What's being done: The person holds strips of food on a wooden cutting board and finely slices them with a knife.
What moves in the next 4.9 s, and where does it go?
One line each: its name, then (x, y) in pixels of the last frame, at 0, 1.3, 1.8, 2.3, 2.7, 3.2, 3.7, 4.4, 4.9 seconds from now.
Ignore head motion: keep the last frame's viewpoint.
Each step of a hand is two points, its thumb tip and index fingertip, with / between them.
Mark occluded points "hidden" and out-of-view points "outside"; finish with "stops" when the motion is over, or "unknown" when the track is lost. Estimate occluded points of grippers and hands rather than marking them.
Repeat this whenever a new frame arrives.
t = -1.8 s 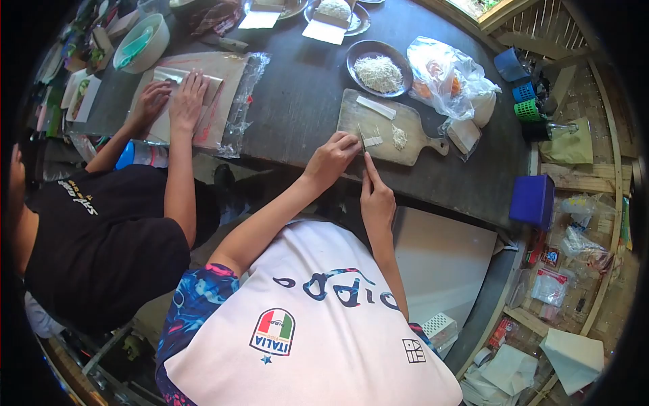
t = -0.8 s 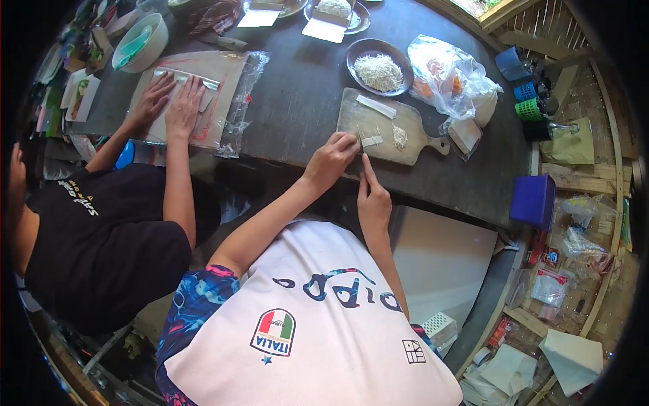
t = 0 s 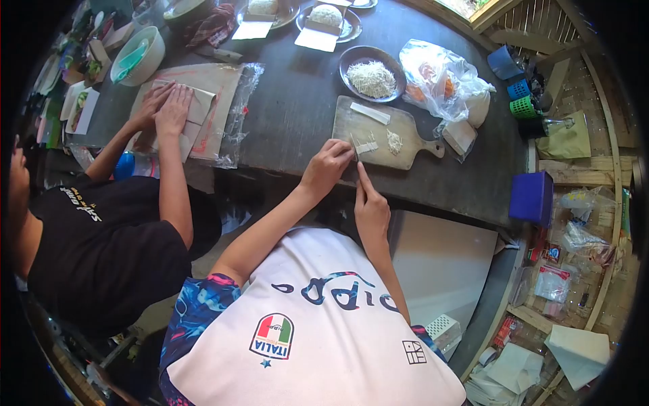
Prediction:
small kitchen knife: (356, 152) (354, 151) (354, 156) (353, 147) (352, 153) (353, 155) (351, 155) (373, 150) (375, 162)
left hand: (348, 160)/(353, 151) (348, 160)/(351, 152) (348, 158)/(351, 152) (345, 160)/(349, 152) (344, 159)/(349, 152) (346, 160)/(350, 152) (343, 158)/(348, 151) (359, 153)/(362, 147) (364, 158)/(370, 151)
right hand: (359, 183)/(361, 162) (356, 181)/(359, 160) (356, 188)/(359, 166) (355, 178)/(358, 156) (354, 186)/(357, 163) (355, 186)/(358, 163) (354, 188)/(357, 162) (374, 174)/(377, 155) (374, 194)/(379, 171)

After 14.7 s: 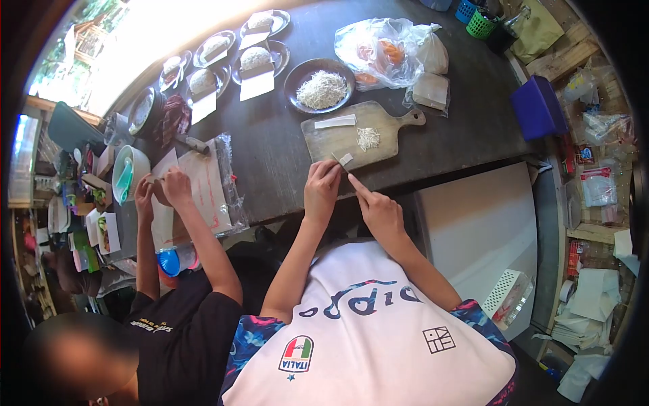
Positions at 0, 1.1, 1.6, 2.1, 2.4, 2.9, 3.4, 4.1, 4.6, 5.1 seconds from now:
small kitchen knife: (343, 168) (344, 170) (338, 161) (343, 168) (347, 172) (344, 168) (342, 160) (352, 159) stops
pale food strip: (345, 159) (345, 159) (345, 159) (345, 160) (346, 159) (346, 159) (349, 156) (356, 148) hidden hidden
left hand: (339, 173)/(339, 166) (338, 173)/(338, 166) (338, 174)/(338, 167) (339, 172)/(338, 166) (339, 171)/(337, 166) (338, 172)/(337, 166) (338, 172)/(337, 166) (319, 168)/(316, 161) (340, 131)/(340, 117) (335, 127)/(337, 115)
right hand: (359, 196)/(350, 174) (359, 198)/(352, 178) (354, 190)/(347, 168) (358, 197)/(352, 176) (361, 199)/(355, 178) (359, 195)/(353, 174) (357, 184)/(350, 163) (375, 186)/(365, 164) (377, 179)/(367, 165) (377, 179)/(369, 161)

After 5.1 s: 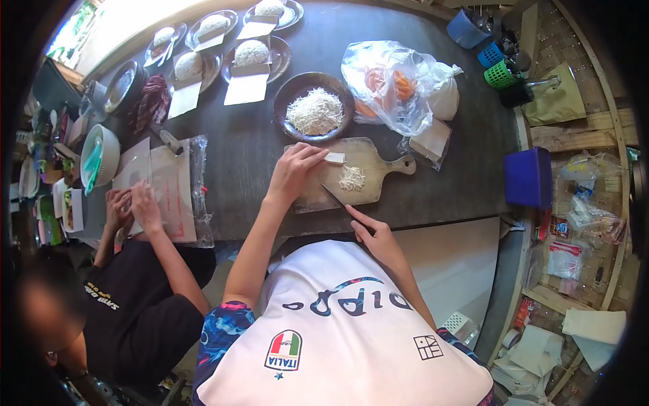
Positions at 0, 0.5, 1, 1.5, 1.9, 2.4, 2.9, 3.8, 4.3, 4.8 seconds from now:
pale food strip: (329, 157) (311, 168) (318, 194) (323, 190) stops
left hand: (322, 162)/(327, 150) (301, 184)/(308, 167) (320, 205)/(327, 191) (319, 209)/(329, 190) stops

